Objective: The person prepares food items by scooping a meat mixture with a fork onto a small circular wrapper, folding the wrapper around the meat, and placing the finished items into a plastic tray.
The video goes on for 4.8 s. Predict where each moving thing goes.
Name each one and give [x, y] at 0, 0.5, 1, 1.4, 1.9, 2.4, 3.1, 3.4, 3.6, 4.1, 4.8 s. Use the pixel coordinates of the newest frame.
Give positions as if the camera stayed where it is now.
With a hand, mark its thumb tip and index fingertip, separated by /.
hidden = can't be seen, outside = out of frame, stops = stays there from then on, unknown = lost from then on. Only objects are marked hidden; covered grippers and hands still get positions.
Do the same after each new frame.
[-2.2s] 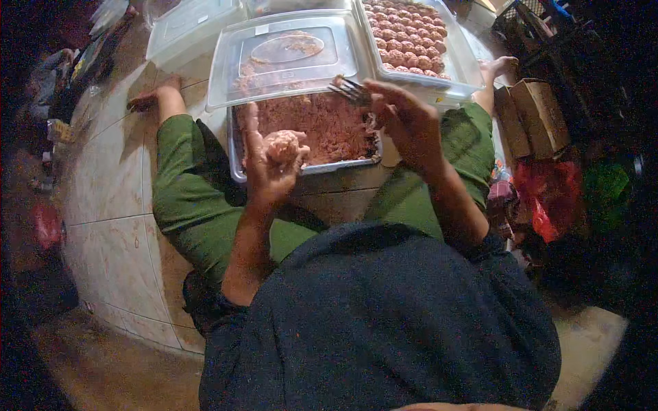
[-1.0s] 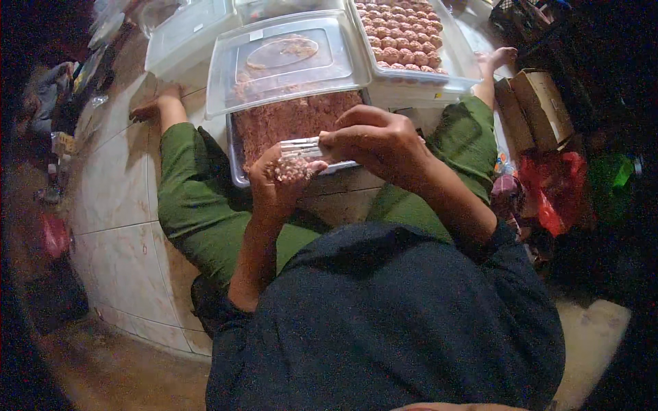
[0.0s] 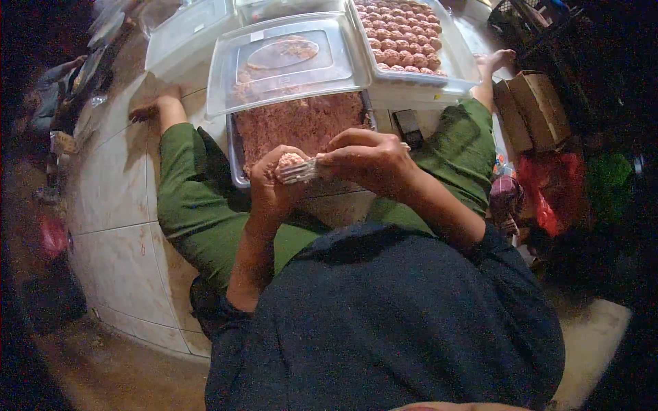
metal fork: [306, 169] [336, 141] [309, 164] [333, 129] [317, 152] [345, 149] [378, 146] stops
meat-filled dumpling: [291, 164] [292, 157] [292, 161] [288, 158] [287, 155] [297, 145] [409, 120] [416, 120] stops
left hand: [314, 170]/[305, 162] [322, 163]/[258, 117] [314, 163]/[304, 158] [319, 162]/[306, 149] [316, 159]/[286, 120] [331, 163]/[286, 113] [311, 148]/[279, 112] [307, 148]/[279, 114] [300, 146]/[283, 123] [292, 145]/[281, 130] [287, 147]/[282, 140]
right hand: [339, 168]/[329, 160] [357, 147]/[348, 139] [337, 167]/[328, 156] [353, 141]/[344, 129] [336, 159]/[329, 148] [340, 150]/[326, 111] [408, 129]/[411, 117] [408, 135]/[416, 115] [421, 141]/[428, 120] [430, 132]/[430, 127] [437, 124]/[444, 116]

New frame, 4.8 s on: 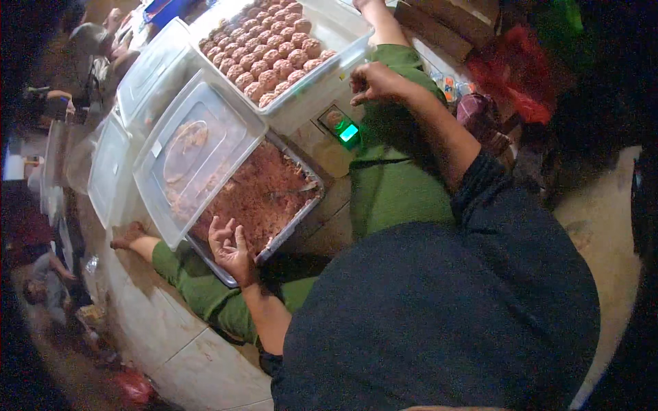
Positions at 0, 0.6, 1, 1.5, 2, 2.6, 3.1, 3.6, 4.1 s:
right hand: [355, 104]/[358, 89] [345, 109]/[332, 97] [324, 121]/[322, 116] [320, 129]/[319, 121] [323, 127]/[321, 124] [325, 125]/[324, 120] [323, 121]/[322, 121] [327, 118]/[326, 116] [330, 118]/[327, 115]

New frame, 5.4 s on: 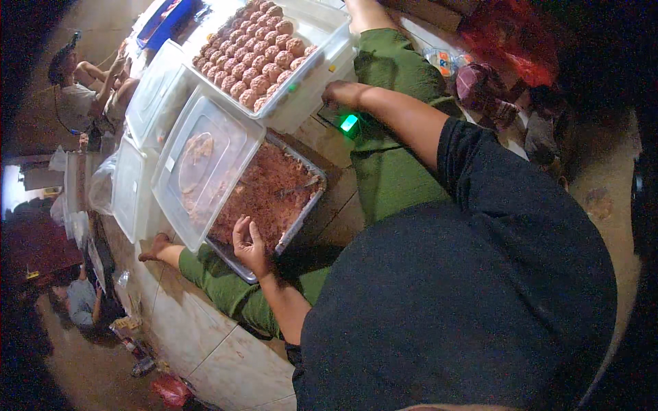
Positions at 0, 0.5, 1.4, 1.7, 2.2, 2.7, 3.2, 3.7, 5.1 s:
metal fork: [304, 186] [304, 186] [304, 186] [304, 186] [304, 186] [288, 170] [277, 159] [264, 191] [264, 249]
meat-filled dumpling: hidden hidden [337, 110] [337, 110] [329, 121] [246, 243] [238, 253] [250, 246] [251, 260]
left hand: [252, 223]/[248, 218] [252, 224]/[249, 219] [252, 224]/[247, 219] [253, 224]/[249, 219] [277, 222]/[244, 211] [265, 231]/[218, 227] [251, 234]/[233, 229] [261, 231]/[228, 226] [257, 257]/[258, 246]
right hand: [334, 109]/[331, 106] [333, 105]/[331, 104] [334, 91]/[330, 90] [330, 108]/[329, 106] [328, 133]/[317, 122] [288, 184]/[283, 180] [269, 159]/[277, 155] [278, 192]/[269, 194] [279, 239]/[265, 248]

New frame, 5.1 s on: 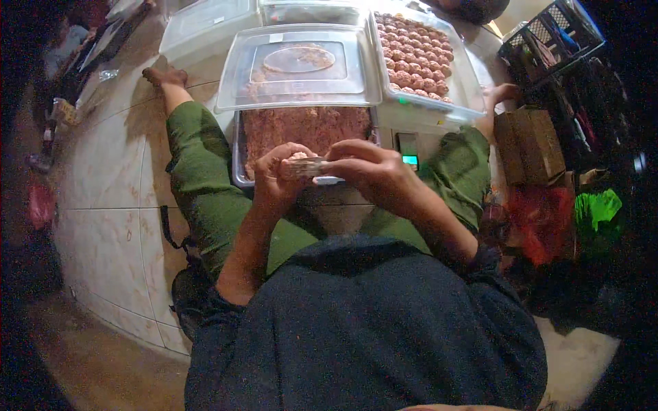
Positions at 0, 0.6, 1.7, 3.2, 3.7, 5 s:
metal fork: [313, 166] [307, 168] [310, 170] [366, 161] stops
meat-filled dumpling: [297, 162] [291, 165] [285, 166] [440, 92] [434, 95] [443, 88]
left hand: [314, 164]/[310, 160] [310, 170]/[305, 152] [305, 170]/[298, 159] [325, 170]/[298, 123] [313, 166]/[299, 129] [299, 153]/[299, 142]
right hand: [347, 171]/[334, 165] [336, 181]/[326, 172] [334, 179]/[322, 169] [431, 115]/[433, 85] [453, 100]/[453, 100] [371, 158]/[370, 155]

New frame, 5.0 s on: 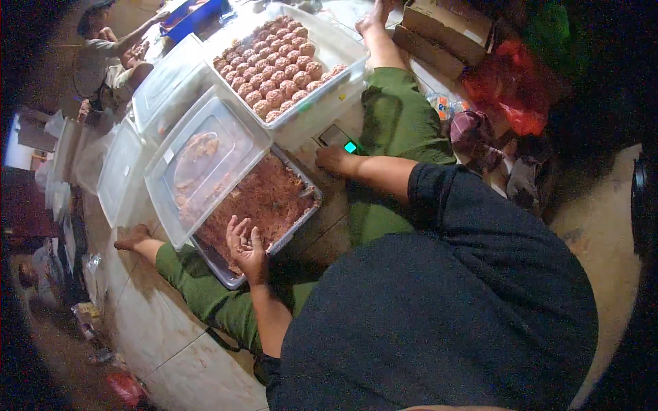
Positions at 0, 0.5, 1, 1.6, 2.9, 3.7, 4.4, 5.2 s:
metal fork: [304, 194] [304, 194] [304, 194] [278, 198] [276, 27] [273, 30] [258, 187] [263, 240]
round dumpling wrapper: hidden [327, 133] [236, 247] [219, 259] [238, 240] [240, 238] [203, 259] [204, 258]
left hand: [254, 229]/[247, 221] [261, 231]/[250, 222] [234, 248]/[228, 243] [208, 260]/[206, 244] [215, 242]/[235, 224] [220, 239]/[237, 222] [204, 263]/[189, 250] [190, 267]/[190, 251]
right hand: [323, 167]/[321, 165] [325, 138]/[331, 135] [250, 195]/[254, 184] [288, 188]/[287, 188] [271, 18]/[275, 10] [269, 23]/[272, 19] [270, 169]/[268, 173] [266, 232]/[264, 227]

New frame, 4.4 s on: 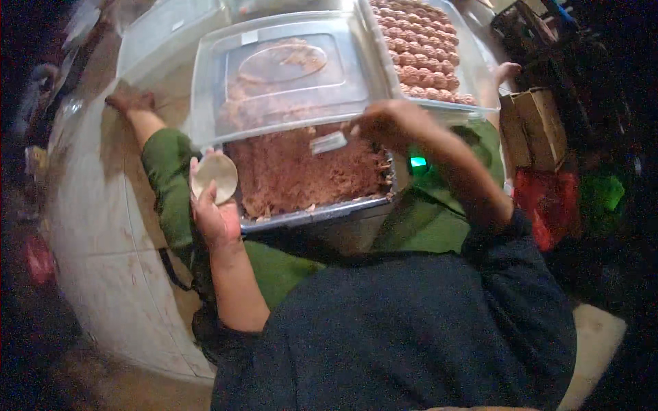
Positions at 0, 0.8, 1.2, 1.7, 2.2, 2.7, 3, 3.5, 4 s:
metal fork: [337, 139] [290, 188] [292, 181] [275, 172] [277, 162] [266, 171] [277, 172] [322, 160] [346, 121]
round dumpling wrapper: [215, 178] [215, 177] [229, 174] [254, 183] [249, 173] [251, 175] [236, 178] [231, 180] [243, 178]
left hand: [215, 183]/[201, 156] [192, 178]/[200, 158] [202, 173]/[217, 150] [205, 184]/[249, 153] [218, 174]/[242, 151] [217, 173]/[244, 148] [207, 181]/[230, 156] [179, 196]/[222, 156] [189, 189]/[235, 153]
right hand: [363, 131]/[354, 132] [295, 184]/[296, 178] [296, 186]/[303, 179] [284, 178]/[280, 174] [295, 172]/[288, 164] [284, 177]/[277, 171] [292, 177]/[287, 171] [339, 167]/[334, 154] [357, 132]/[348, 121]

